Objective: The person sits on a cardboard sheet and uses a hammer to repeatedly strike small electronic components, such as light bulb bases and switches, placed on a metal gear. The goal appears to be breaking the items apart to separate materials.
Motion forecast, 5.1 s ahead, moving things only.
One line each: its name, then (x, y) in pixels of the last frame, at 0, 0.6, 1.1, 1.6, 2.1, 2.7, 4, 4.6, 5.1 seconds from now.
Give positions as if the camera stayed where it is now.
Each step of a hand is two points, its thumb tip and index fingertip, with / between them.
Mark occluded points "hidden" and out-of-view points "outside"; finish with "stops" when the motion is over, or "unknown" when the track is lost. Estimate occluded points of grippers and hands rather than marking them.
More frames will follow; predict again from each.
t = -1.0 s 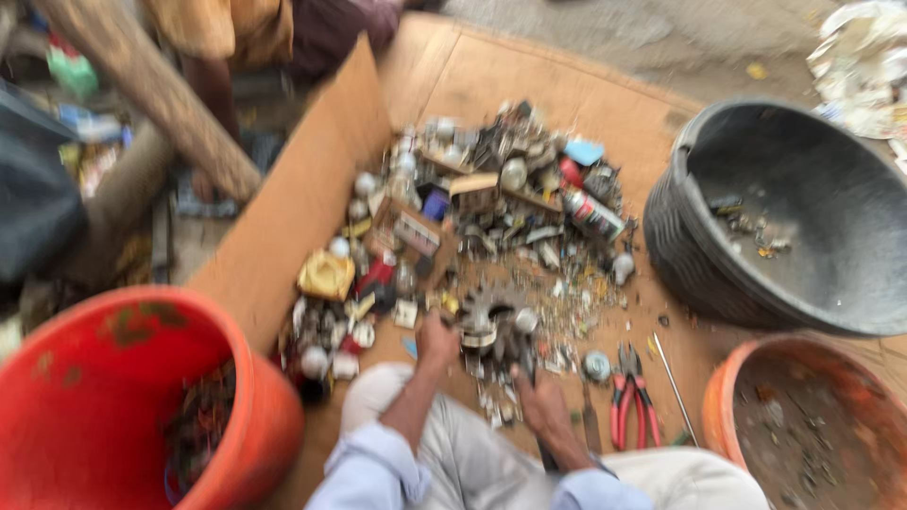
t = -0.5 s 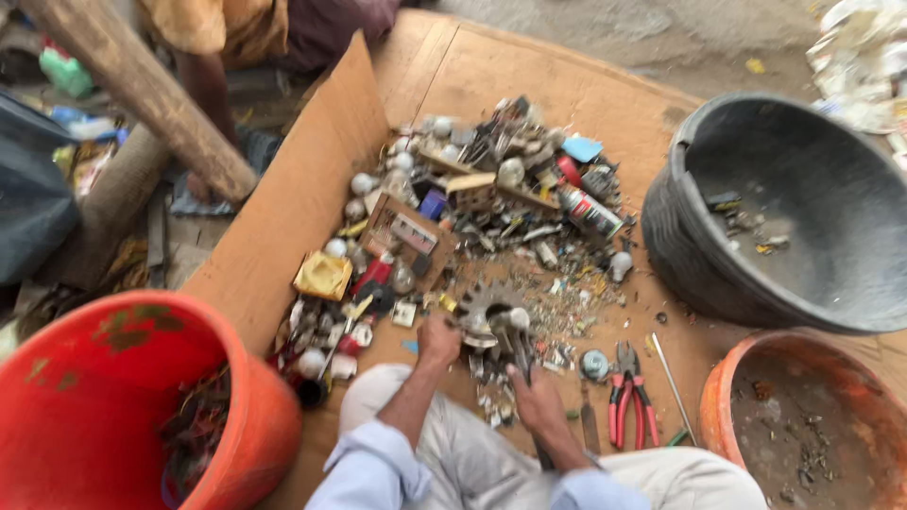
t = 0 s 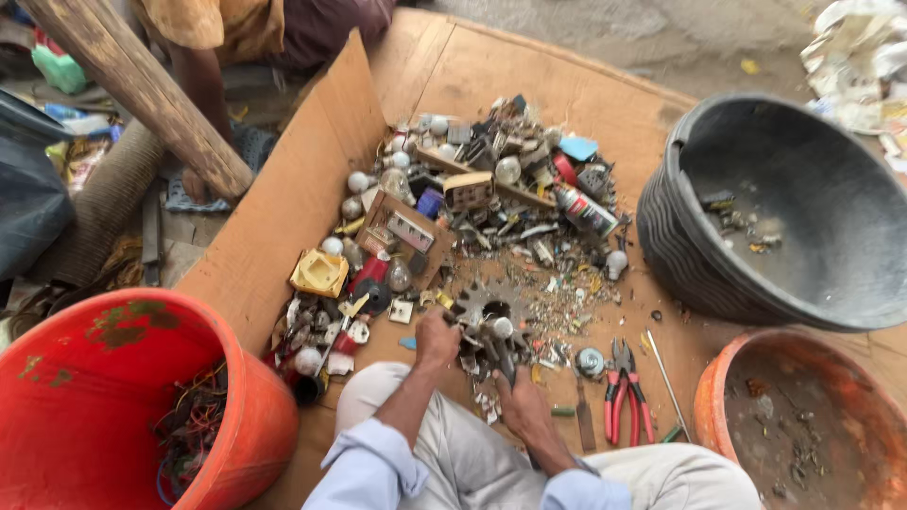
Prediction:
metal hammer: (506, 366) (531, 356) (517, 360) (504, 344) (569, 363) (515, 338) (525, 382) stops
ring-shaped metal component: (472, 336) (481, 337) (483, 335) (480, 334) (482, 329) (479, 326) (715, 293) hidden hidden
left hand: (457, 321)/(451, 315) (459, 319)/(460, 323) (474, 328)/(472, 340) (471, 329)/(471, 338) (474, 327)/(476, 337) (469, 325)/(473, 334) (491, 321)/(490, 319) (464, 300)/(454, 293) (460, 300)/(451, 294)
right hand: (498, 373)/(513, 380) (518, 376)/(518, 356) (512, 357)/(511, 380) (497, 359)/(515, 357) (507, 347)/(514, 349) (507, 360)/(507, 338) (708, 321)/(685, 314) (514, 251)/(512, 240) (517, 252)/(523, 244)

